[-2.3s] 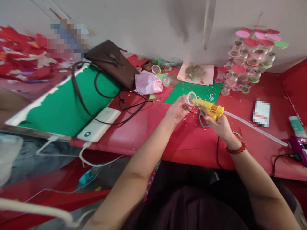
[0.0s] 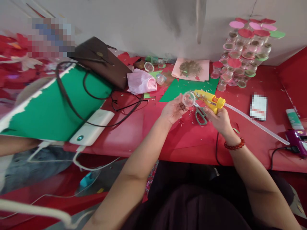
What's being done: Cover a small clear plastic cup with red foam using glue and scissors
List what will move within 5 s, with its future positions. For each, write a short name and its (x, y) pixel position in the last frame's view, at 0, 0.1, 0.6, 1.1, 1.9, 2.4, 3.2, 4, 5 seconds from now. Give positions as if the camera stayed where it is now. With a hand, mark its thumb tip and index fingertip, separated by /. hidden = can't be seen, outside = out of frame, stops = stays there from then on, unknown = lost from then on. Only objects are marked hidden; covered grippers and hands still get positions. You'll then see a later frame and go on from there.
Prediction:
small clear plastic cup: (189, 99) (188, 98) (187, 97) (186, 97) (188, 98) (188, 98) (185, 95) (180, 93) (173, 92)
yellow hot glue gun: (212, 101) (213, 101) (211, 101) (213, 100) (209, 102) (209, 103) (204, 106) (205, 105) (221, 100)
left hand: (183, 93)/(186, 94) (182, 93)/(185, 94) (180, 92)/(185, 93) (180, 91)/(185, 93) (182, 93)/(185, 94) (183, 92)/(183, 95) (179, 89)/(182, 90) (174, 88)/(179, 89) (168, 90)/(171, 89)

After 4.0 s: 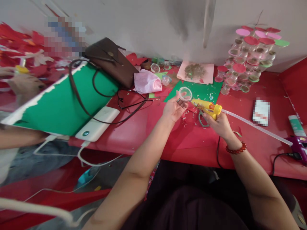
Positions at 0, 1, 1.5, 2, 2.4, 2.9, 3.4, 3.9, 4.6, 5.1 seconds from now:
small clear plastic cup: (185, 95) (178, 93) (180, 94) (167, 86) (142, 86) (133, 90) (141, 86) (178, 90) (191, 99) (191, 103)
yellow hot glue gun: (209, 107) (224, 103) (228, 106) (228, 112) stops
small red foam square: hidden hidden hidden hidden hidden hidden (170, 81) (194, 92) (198, 94) (196, 96)
left hand: (180, 90)/(184, 91) (174, 92)/(177, 90) (175, 90)/(179, 92) (161, 86)/(165, 88) (136, 89)/(144, 87) (126, 93)/(134, 91) (136, 88)/(142, 87) (172, 85)/(175, 87) (190, 97)/(188, 95) (191, 98)/(187, 96)
right hand: (202, 113)/(203, 116) (216, 108)/(219, 108) (221, 110)/(224, 110) (226, 123)/(226, 114) (188, 103)/(185, 102) (170, 91)/(169, 93) (181, 85)/(179, 87) (203, 96)/(201, 98) (196, 109)/(194, 111) (194, 110)/(190, 113)

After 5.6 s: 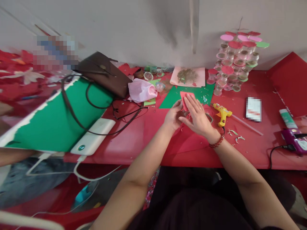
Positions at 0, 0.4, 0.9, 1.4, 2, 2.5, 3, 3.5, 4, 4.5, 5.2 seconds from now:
small red foam square: (187, 100) (193, 101) (184, 102) (185, 104) (191, 102) (193, 103) stops
left hand: (184, 102)/(181, 101) (187, 100)/(183, 106) (187, 104)/(184, 103) (191, 108)/(188, 103) (196, 106)/(193, 102) (196, 108)/(191, 97) (196, 107)/(189, 93) (193, 105)/(188, 92) (194, 107)/(190, 91) (193, 107)/(190, 92) (193, 106)/(188, 94)
right hand: (182, 116)/(184, 96) (188, 109)/(189, 102) (192, 105)/(195, 105) (197, 102)/(196, 103) (198, 105)/(198, 107) (200, 106)/(201, 107) stops

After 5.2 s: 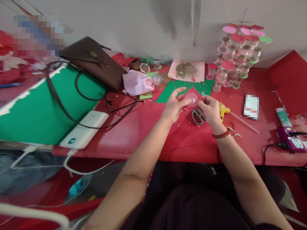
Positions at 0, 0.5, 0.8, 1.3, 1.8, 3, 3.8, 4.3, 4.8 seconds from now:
small clear plastic cup: (191, 100) (191, 100) (191, 102) (192, 100) (191, 103) (191, 103) (193, 110) stops
small red foam square: (192, 97) (192, 99) (192, 100) (192, 98) (191, 101) (191, 100) (193, 104) stops
left hand: (191, 101)/(186, 89) (193, 102)/(187, 89) (193, 103)/(188, 89) (192, 102)/(186, 89) (192, 104)/(189, 90) (192, 105)/(189, 93) (193, 103)/(189, 104) (196, 103)/(192, 105) (193, 103)/(190, 98)

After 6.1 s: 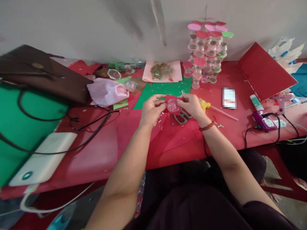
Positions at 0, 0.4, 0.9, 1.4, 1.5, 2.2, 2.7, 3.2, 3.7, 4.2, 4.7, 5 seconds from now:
small clear plastic cup: (173, 106) (173, 111) (172, 112) (170, 105) (172, 109) (171, 103) (174, 115) (170, 103) (169, 108) (169, 101) (170, 102) (168, 100)
small red foam square: (173, 103) (174, 107) (173, 107) (171, 101) (172, 105) (171, 100) (174, 108) (169, 100) (169, 105) (168, 99) (169, 99) (167, 98)
left hand: (169, 105)/(166, 97) (171, 109)/(171, 101) (170, 107)/(169, 98) (167, 104)/(162, 96) (168, 107)/(166, 97) (168, 103)/(162, 94) (169, 113)/(172, 101) (165, 103)/(161, 95) stops
right hand: (177, 102)/(178, 105) (179, 109)/(185, 109) (179, 109)/(184, 109) (178, 106)/(180, 107) (177, 106)/(178, 108) (178, 101)/(181, 104) (178, 110)/(185, 111) (177, 101)/(178, 105) (178, 109)/(181, 110) (175, 104)/(180, 106) (176, 104)/(178, 106) (173, 104)/(175, 105)

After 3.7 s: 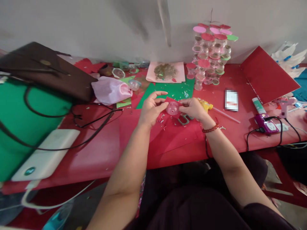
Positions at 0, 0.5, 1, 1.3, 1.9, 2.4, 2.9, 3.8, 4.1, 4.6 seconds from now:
small clear plastic cup: (173, 109) (172, 102) (173, 103) (172, 100) (173, 102) (174, 103) (173, 104) (170, 106) (171, 106) (172, 101)
small red foam square: (173, 105) (171, 99) (173, 100) (171, 98) (173, 100) (173, 100) (173, 101) (171, 104) (171, 104) (172, 100)
left hand: (169, 104)/(166, 94) (167, 103)/(164, 96) (169, 104)/(166, 94) (168, 102)/(165, 95) (170, 103)/(168, 102) (171, 101)/(169, 98) (169, 103)/(168, 101) (168, 100)/(167, 97) (169, 99)/(166, 98) (169, 96)/(167, 97)
right hand: (181, 110)/(184, 111) (178, 105)/(183, 107) (179, 105)/(181, 107) (176, 104)/(178, 106) (179, 104)/(184, 106) (181, 105)/(182, 107) (179, 103)/(182, 106) (178, 105)/(180, 107) (178, 106)/(183, 108) (180, 103)/(183, 106)

